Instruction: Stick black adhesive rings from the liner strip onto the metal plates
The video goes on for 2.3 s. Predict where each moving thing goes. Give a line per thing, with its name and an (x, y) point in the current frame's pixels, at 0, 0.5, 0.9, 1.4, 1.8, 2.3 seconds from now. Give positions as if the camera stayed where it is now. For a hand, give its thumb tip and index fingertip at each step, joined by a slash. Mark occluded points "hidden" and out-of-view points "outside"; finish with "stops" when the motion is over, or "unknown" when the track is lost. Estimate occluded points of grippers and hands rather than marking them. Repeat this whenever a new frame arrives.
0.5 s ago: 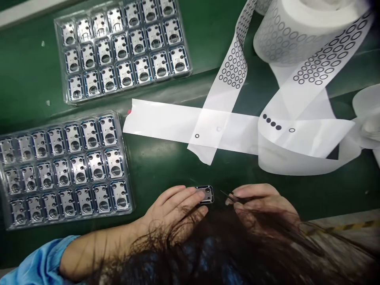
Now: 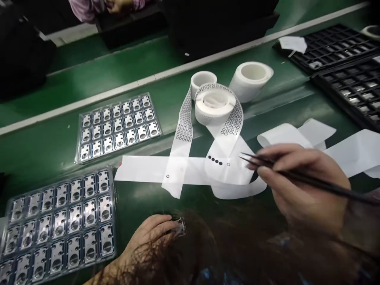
black tweezers: (306, 180) (214, 134) (216, 134) (211, 133) stops
left hand: (168, 238)/(177, 233) (176, 137)/(170, 124) (182, 142)/(178, 124) (182, 152)/(188, 145) stops
right hand: (258, 169)/(276, 174) (194, 135)/(200, 137) (198, 134)/(204, 136) (195, 135)/(200, 137) stops

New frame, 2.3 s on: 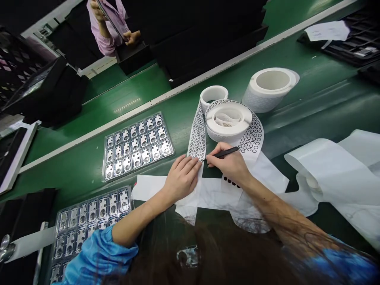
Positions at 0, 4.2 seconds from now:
small metal plate: (188, 256) (199, 255)
left hand: (196, 172)/(204, 164) (191, 279)/(201, 264)

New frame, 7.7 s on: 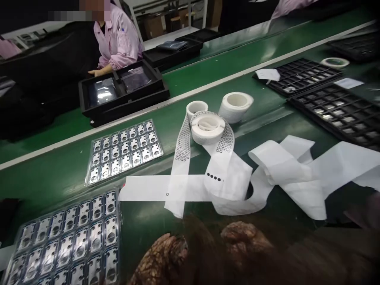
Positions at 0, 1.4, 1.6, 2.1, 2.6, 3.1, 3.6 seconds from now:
black tweezers: hidden (336, 191) (305, 187) (293, 187) (296, 188) (302, 184) hidden
loose white liner strip: (288, 170) (268, 171) (257, 169) (259, 170) (257, 173) (256, 175) (257, 177)

